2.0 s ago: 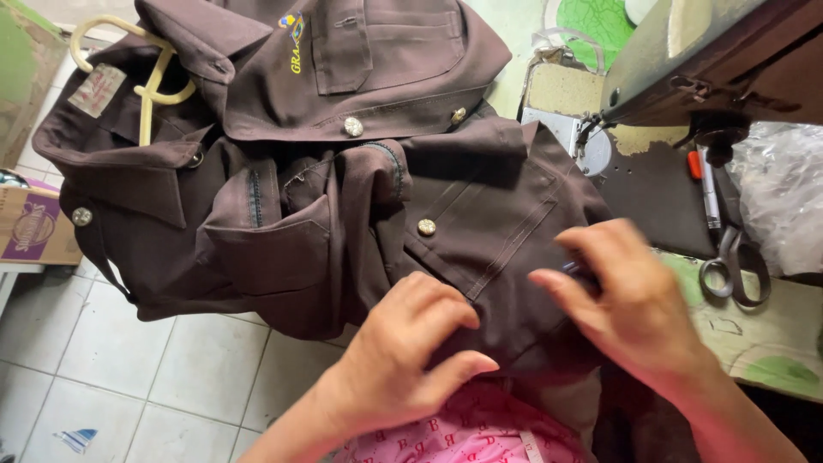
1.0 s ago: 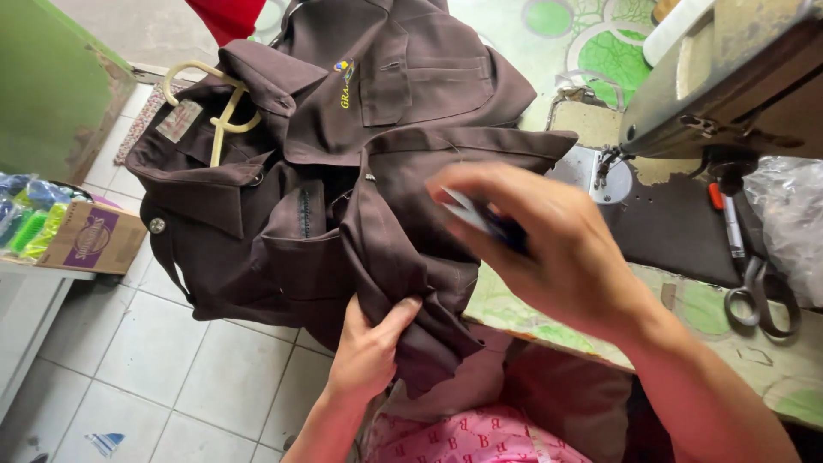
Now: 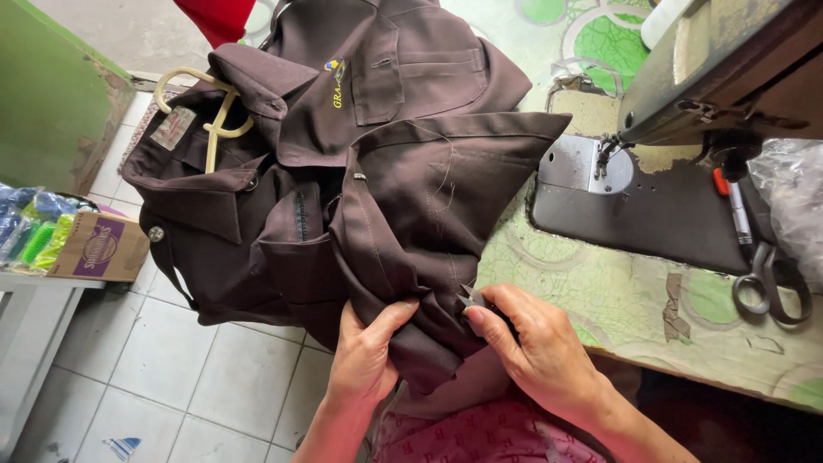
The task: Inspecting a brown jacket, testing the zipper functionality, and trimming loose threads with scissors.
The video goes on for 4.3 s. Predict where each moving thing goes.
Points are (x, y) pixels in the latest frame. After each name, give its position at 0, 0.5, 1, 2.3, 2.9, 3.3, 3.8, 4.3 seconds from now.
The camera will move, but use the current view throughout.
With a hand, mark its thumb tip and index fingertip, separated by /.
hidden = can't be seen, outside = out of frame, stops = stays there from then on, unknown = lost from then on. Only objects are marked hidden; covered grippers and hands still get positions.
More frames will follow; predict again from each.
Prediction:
blue thread snips: (478, 301) (488, 277) (484, 230) (520, 278) (476, 303) (477, 301) (471, 294) (500, 265)
left hand: (414, 299)/(405, 277) (405, 312)/(346, 271) (461, 277)/(426, 270) (435, 245)/(433, 252) (437, 261)/(434, 269) (440, 264)/(437, 272) (440, 266)/(437, 274) (448, 221)/(438, 214)
right hand: (474, 314)/(480, 309) (476, 295)/(479, 275) (479, 247)/(462, 196) (506, 299)/(500, 262) (469, 316)/(485, 309) (472, 312)/(490, 310) (466, 305)/(485, 307) (491, 279)/(511, 275)

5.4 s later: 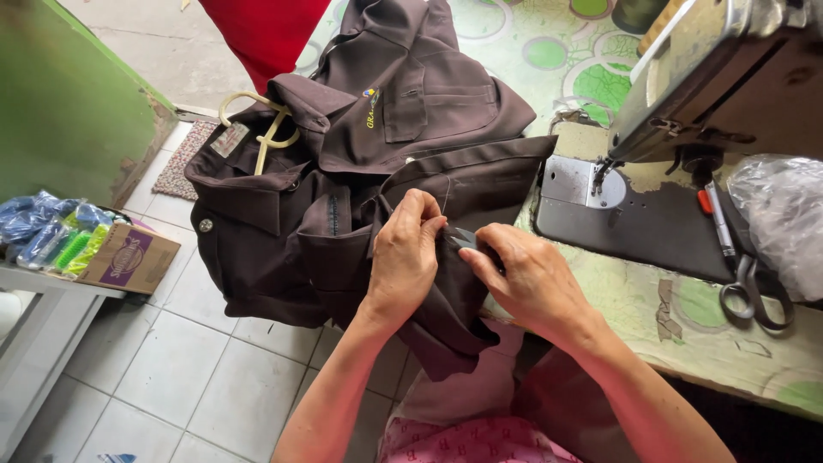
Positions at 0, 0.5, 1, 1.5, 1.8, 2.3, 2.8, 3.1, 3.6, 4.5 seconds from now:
blue thread snips: (472, 243) (460, 240) (498, 233) (488, 246) (507, 260) (507, 307) (484, 324) (479, 325) (648, 251) (686, 292)
left hand: (442, 216)/(435, 222) (443, 217)/(437, 227) (462, 316)/(460, 320) (470, 314)/(459, 301) (466, 312)/(459, 303) (454, 309)/(452, 312) (452, 310)/(451, 316) (451, 312)/(451, 315) (439, 250)/(443, 261) (495, 341)/(485, 319)
right hand: (468, 251)/(481, 247) (458, 247)/(474, 252) (478, 248)/(496, 232) (479, 262)/(485, 245) (488, 273)/(497, 255) (488, 324)/(500, 302) (478, 336)/(505, 340) (476, 334)/(499, 338) (649, 276)/(646, 233) (443, 233)/(428, 198)

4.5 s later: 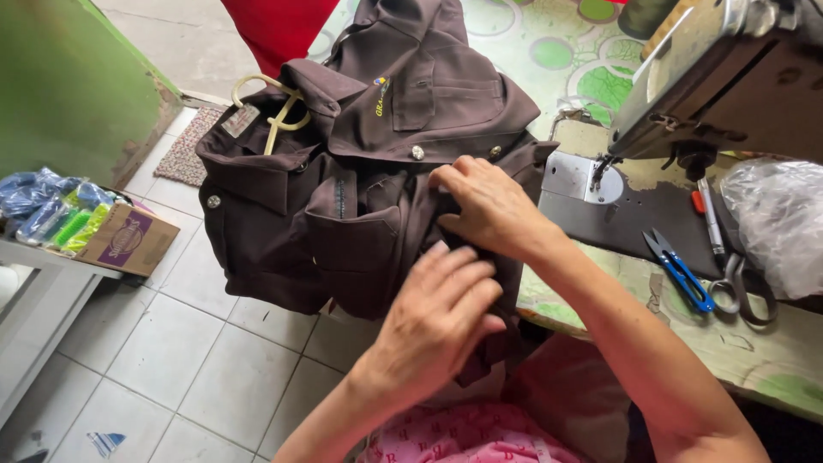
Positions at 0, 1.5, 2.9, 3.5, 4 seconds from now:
brown uniform jacket: (375, 186) (396, 188) (357, 201) (351, 219) (367, 203)
blue thread snips: (680, 273) (515, 287) (680, 263) stops
left hand: (499, 317)/(490, 297) (485, 278)/(477, 287) (430, 257)/(416, 247) (368, 272)/(368, 263) (276, 211)/(238, 197)
right hand: (449, 221)/(437, 187) (508, 297)/(516, 288) (530, 248)/(478, 209) (630, 318)/(629, 313) (476, 198)/(447, 189)

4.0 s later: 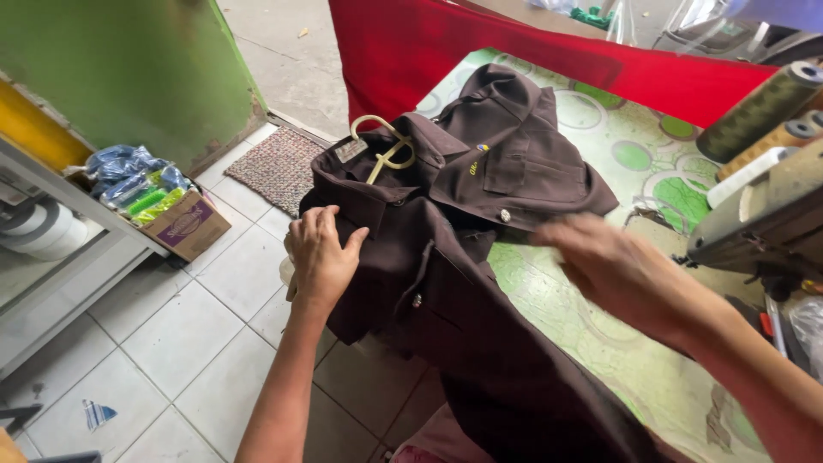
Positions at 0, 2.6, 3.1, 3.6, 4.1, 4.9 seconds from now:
brown uniform jacket: (444, 244) (251, 150) (271, 170) (430, 246) (466, 220) (483, 233)
cream plastic hanger: (387, 154) hidden hidden outside (545, 44) (545, 118)
right hand: (562, 264)/(537, 249) (551, 55)/(545, 21) outside (664, 85)/(648, 34) (641, 150)/(639, 146) (534, 190)/(542, 155)

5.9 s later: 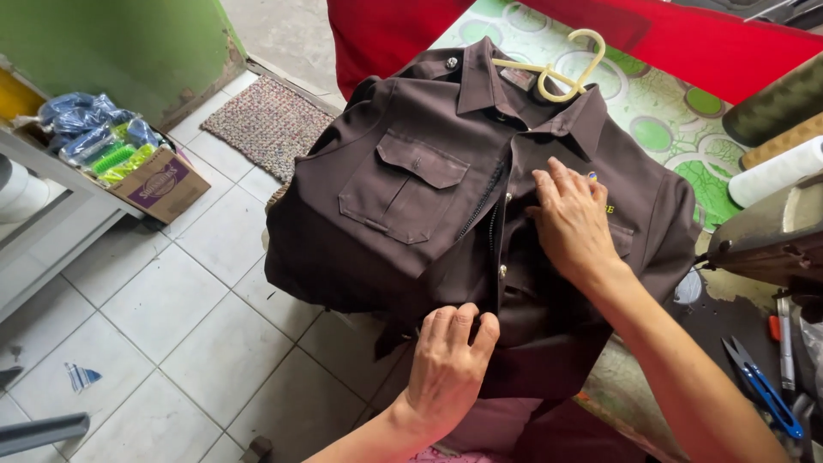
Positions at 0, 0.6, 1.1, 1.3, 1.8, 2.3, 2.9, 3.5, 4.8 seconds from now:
brown uniform jacket: (482, 219) (477, 239) (476, 233) (471, 235) (475, 242) (473, 241) (475, 241) (488, 215) (480, 212)
left hand: (471, 320)/(487, 319) (421, 354)/(422, 372) (407, 328)/(399, 325) (408, 345)/(404, 343) (414, 346)/(402, 337) (434, 306)/(428, 295) (427, 317)/(454, 313) (500, 292)/(488, 277) (472, 123)/(475, 112)
right hand: (535, 212)/(538, 174) (505, 242)/(506, 206) (509, 277)/(483, 265) (462, 324)/(466, 304) (476, 342)/(468, 313) (476, 300)/(481, 250) (512, 239)/(509, 225) (533, 189)/(525, 181) (573, 143)/(577, 118)

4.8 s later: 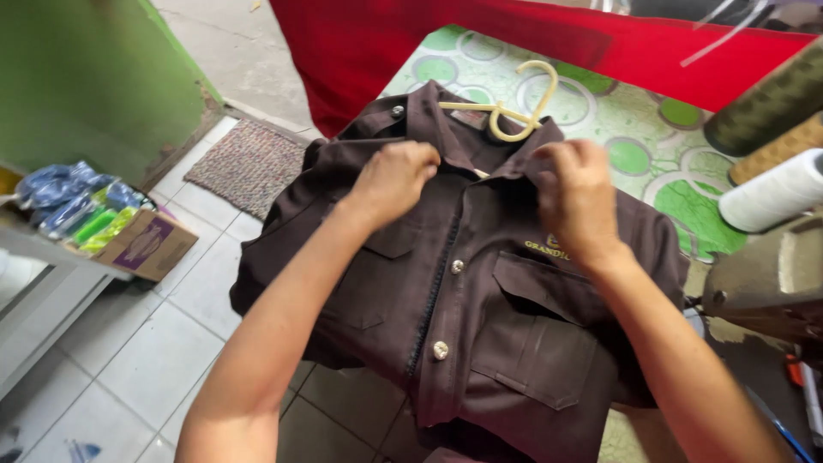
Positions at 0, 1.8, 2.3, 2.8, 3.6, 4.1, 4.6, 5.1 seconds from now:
brown uniform jacket: (450, 264) outside outside outside outside (14, 414) outside hidden
cream plastic hanger: (513, 113) outside hidden hidden outside outside outside hidden
left hand: (430, 170)/(432, 158) outside unknown

